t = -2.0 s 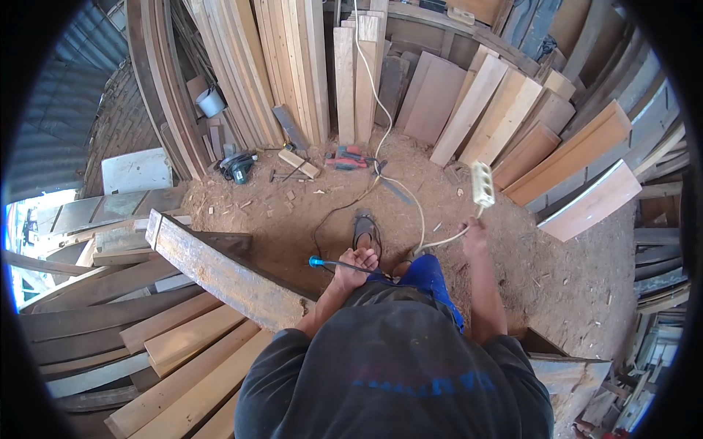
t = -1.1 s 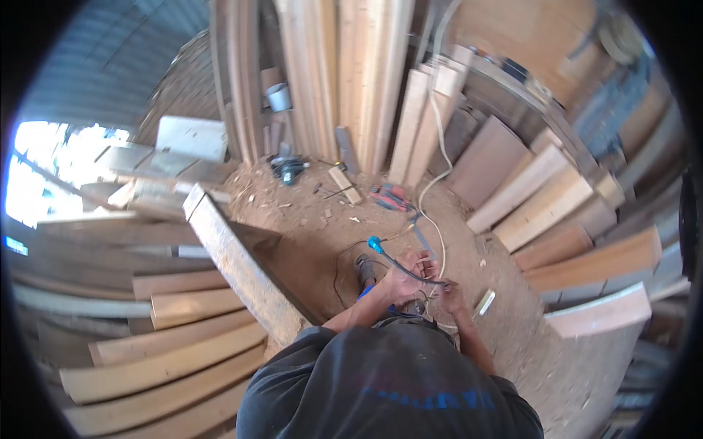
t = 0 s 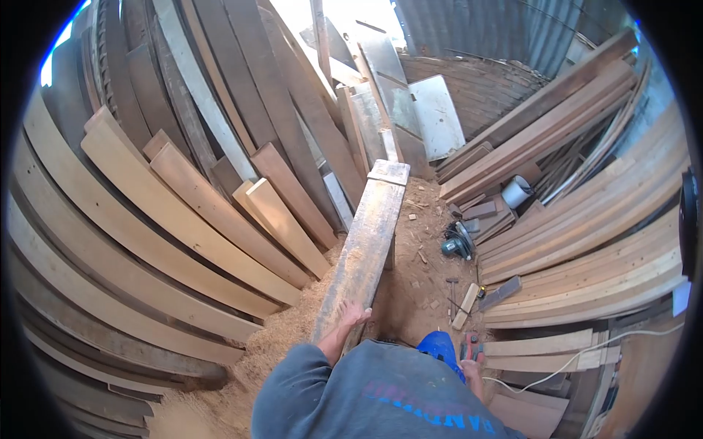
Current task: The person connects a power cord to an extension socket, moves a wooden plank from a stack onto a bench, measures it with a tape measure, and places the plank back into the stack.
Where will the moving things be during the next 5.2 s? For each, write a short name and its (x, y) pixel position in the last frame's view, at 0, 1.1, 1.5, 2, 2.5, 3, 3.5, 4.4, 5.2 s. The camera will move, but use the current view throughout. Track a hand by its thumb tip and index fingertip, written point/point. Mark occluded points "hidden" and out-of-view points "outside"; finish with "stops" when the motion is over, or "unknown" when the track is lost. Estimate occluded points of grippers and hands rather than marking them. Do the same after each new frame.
long cracked wooden plank: (313, 110) (313, 110) (313, 110) (313, 110) (313, 110) (298, 90) (317, 80) (233, 206) (230, 296)
left hand: (369, 311)/(354, 299) (376, 285)/(360, 296) (370, 276)/(359, 288) (359, 280)/(360, 290) (382, 222)/(384, 230) (382, 222)/(385, 230) (345, 180)/(343, 189) (279, 137)/(267, 145) (268, 201)/(259, 207)
right hand: (463, 364)/(461, 366) (456, 218)/(457, 221) (429, 208)/(432, 211) (375, 144)/(376, 145) (297, 59)/(299, 54) (297, 48)/(295, 49) (320, 40)/(315, 39) (315, 110)/(308, 113) (340, 190)/(326, 181)

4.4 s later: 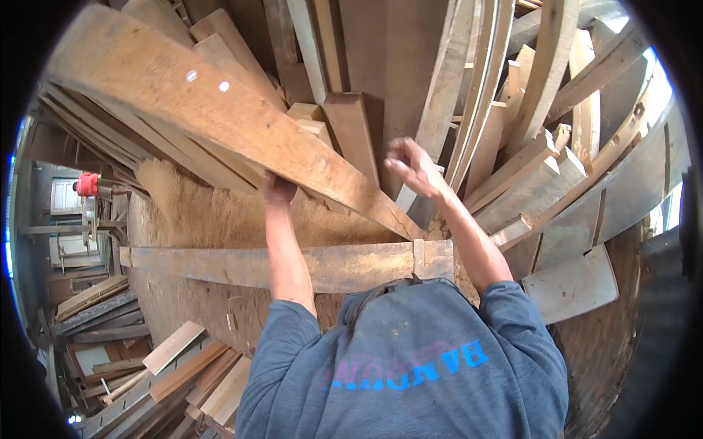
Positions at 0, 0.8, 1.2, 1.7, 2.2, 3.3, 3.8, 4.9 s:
long cracked wooden plank: (258, 134) (214, 183) (233, 266) (239, 277) (210, 265) (265, 273) (279, 267) (265, 268)
left hand: (266, 172)/(280, 144) (194, 231)/(213, 205) (155, 286)/(156, 259) (168, 291)/(165, 271) (171, 288)/(176, 269) (210, 268)/(213, 270) (221, 271)/(206, 269) (309, 322)/(303, 313)
right hand: (390, 166)/(395, 147) (323, 246)/(331, 220) (267, 262)/(265, 236) (264, 259)/(256, 233) (270, 261)/(263, 235) (273, 280)/(272, 259) (322, 270)/(329, 259) (379, 288)/(370, 258)

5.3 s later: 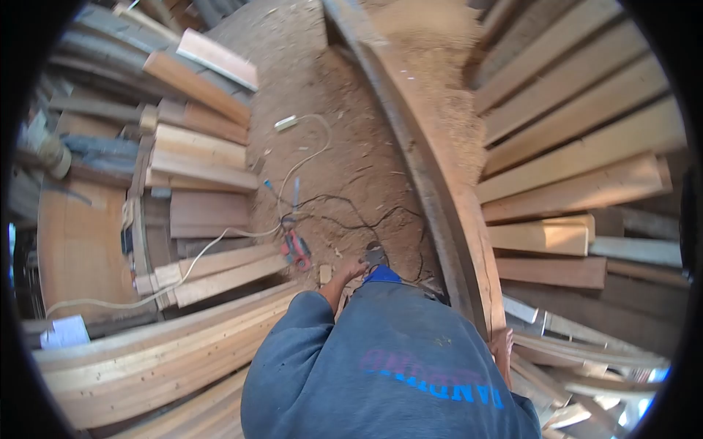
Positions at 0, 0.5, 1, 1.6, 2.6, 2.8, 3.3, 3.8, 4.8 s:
long cracked wooden plank: (445, 176) (445, 176) (445, 176) (445, 176) (445, 176) (445, 176) (467, 231) (487, 242) (472, 255)
left hand: (369, 266)/(364, 264) (352, 259)/(348, 259) (380, 302)/(377, 302) (353, 310)/(353, 311) (348, 260)/(348, 261) (378, 283)/(375, 283) (472, 281)/(496, 255) (493, 259)/(508, 246) (472, 268)/(497, 258)
right hand: (488, 346)/(505, 333) (484, 335)/(500, 327) (488, 280)/(497, 271) (474, 233)/(483, 220) (487, 270)/(506, 258) (494, 319)/(513, 306) (487, 342)/(507, 332) (511, 333)/(531, 330) (406, 348)/(400, 349)

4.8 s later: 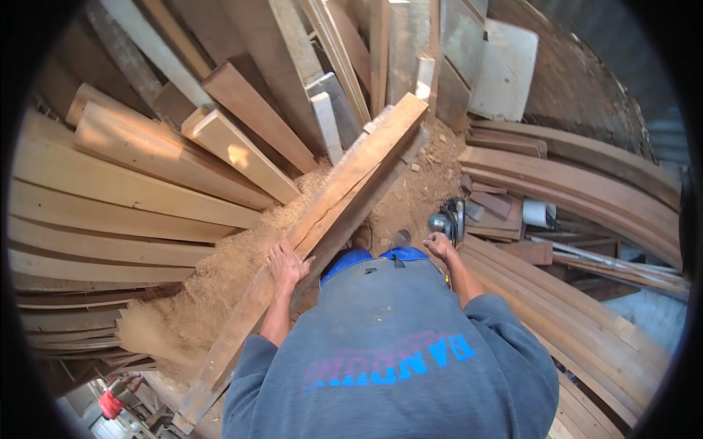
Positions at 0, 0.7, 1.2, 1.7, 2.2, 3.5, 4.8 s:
long cracked wooden plank: (302, 241) (292, 255) (275, 292) (292, 262) (324, 214) (298, 259) (298, 259)
yellow tape measure: (443, 281) (443, 281) (443, 281) (443, 281) (443, 281) (444, 281) (354, 222)
left hand: (310, 261)/(284, 241) (311, 257)/(287, 243) (288, 252)/(281, 248) (293, 250)/(282, 241) (335, 246)/(337, 218) (332, 220)/(313, 204) (331, 230)/(334, 228)
right hand: (426, 244)/(430, 246) (449, 271)/(451, 274) (344, 208)/(350, 210) (345, 209)/(346, 209) (385, 313)/(386, 311) (445, 281)/(445, 283) (346, 234)/(348, 218)

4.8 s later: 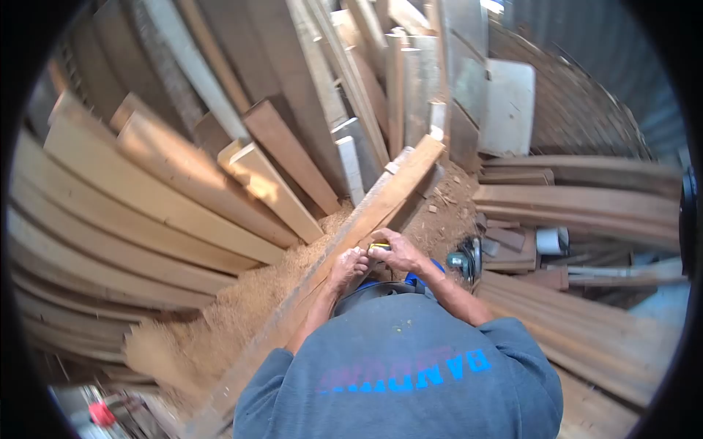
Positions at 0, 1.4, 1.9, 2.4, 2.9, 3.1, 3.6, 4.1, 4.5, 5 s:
long cracked wooden plank: (335, 252) (335, 252) (335, 252) (335, 252) (335, 252) (335, 252) (335, 252) (335, 252) (335, 252) (317, 283)
yellow tape measure: (379, 248) (344, 254) (351, 244) (397, 196) (398, 197) (410, 182) (422, 165) (421, 165) (420, 166) (416, 244)
left hand: (359, 251)/(361, 251) (247, 371)/(253, 370) (255, 361)/(260, 365) (252, 361)/(256, 365) (251, 361)/(255, 365) (251, 361)/(256, 364) (251, 361)/(256, 364) (251, 362)/(255, 365) (252, 362)/(255, 365) (337, 273)/(315, 261)
right hand: (374, 251)/(376, 238) (346, 257)/(337, 256) (351, 251)/(338, 242) (406, 200)/(390, 191) (409, 201)/(394, 190) (421, 186)/(406, 176) (433, 168)/(418, 161) (431, 167)/(417, 161) (431, 168)/(417, 162) (421, 248)/(409, 243)

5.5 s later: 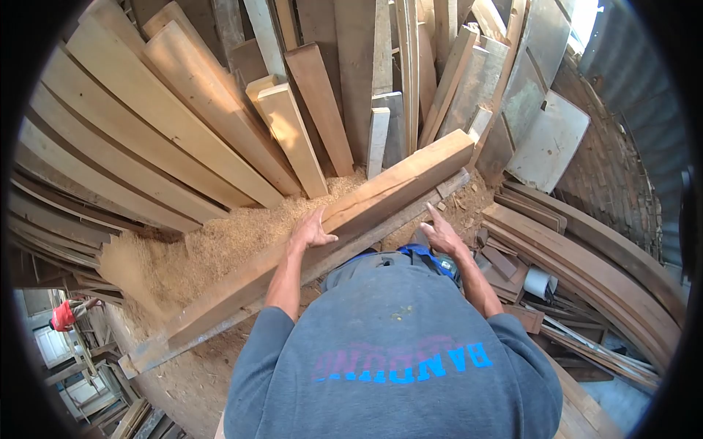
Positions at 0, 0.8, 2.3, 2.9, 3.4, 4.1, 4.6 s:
long cracked wooden plank: (313, 239) (317, 244) (302, 257) (277, 274) (281, 268) (317, 267) (320, 259)
left hand: (334, 240)/(323, 206) (338, 242)/(326, 207) (338, 236)/(323, 221) (286, 310)/(286, 309) (230, 303)/(241, 296) (234, 308)/(241, 288) (220, 311)/(217, 288)
right hand: (425, 228)/(429, 204) (413, 201)/(416, 186) (405, 159)/(406, 149) (289, 280)/(269, 254) (280, 262)/(264, 237) (315, 241)/(303, 220) (342, 213)/(322, 194)

